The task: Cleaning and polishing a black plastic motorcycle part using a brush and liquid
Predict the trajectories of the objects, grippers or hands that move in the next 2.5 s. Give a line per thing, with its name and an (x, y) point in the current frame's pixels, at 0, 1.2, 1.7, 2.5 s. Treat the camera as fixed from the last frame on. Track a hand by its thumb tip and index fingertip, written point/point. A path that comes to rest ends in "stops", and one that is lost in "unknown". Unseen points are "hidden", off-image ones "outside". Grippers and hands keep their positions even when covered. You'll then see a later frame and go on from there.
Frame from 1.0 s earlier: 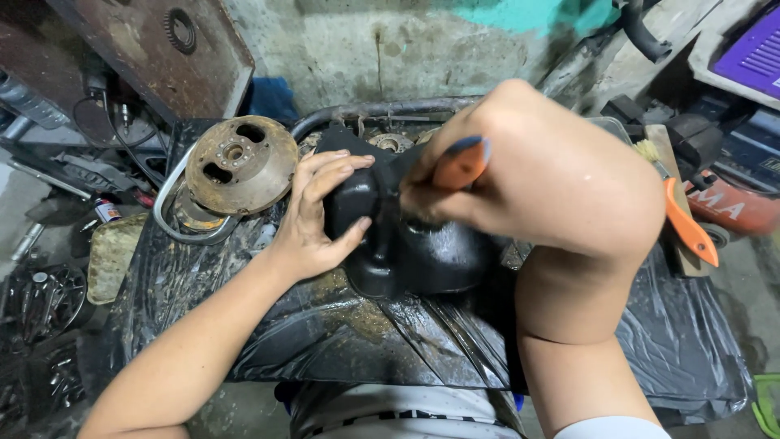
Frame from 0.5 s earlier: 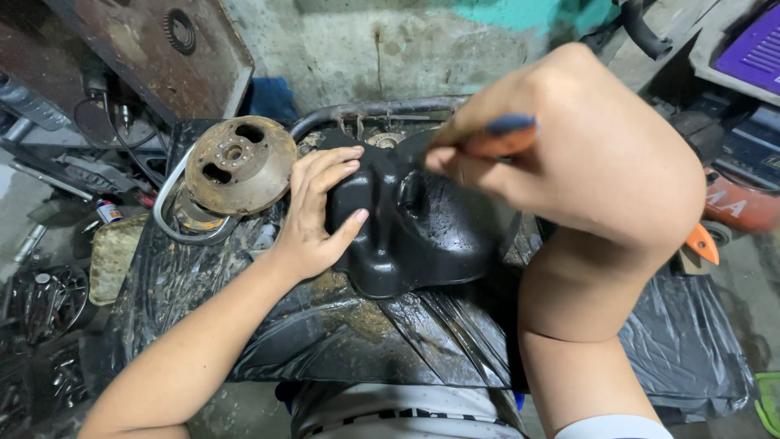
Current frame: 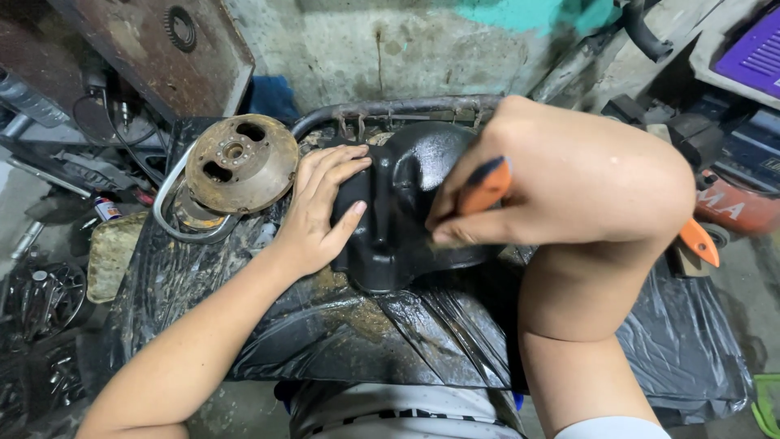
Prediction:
orange-handled paintbrush: (473, 199) (508, 141) (529, 129) (505, 90)
right hand: (438, 246)/(439, 236) (465, 161)/(477, 172) (486, 151)/(492, 152) (469, 109)/(469, 109)

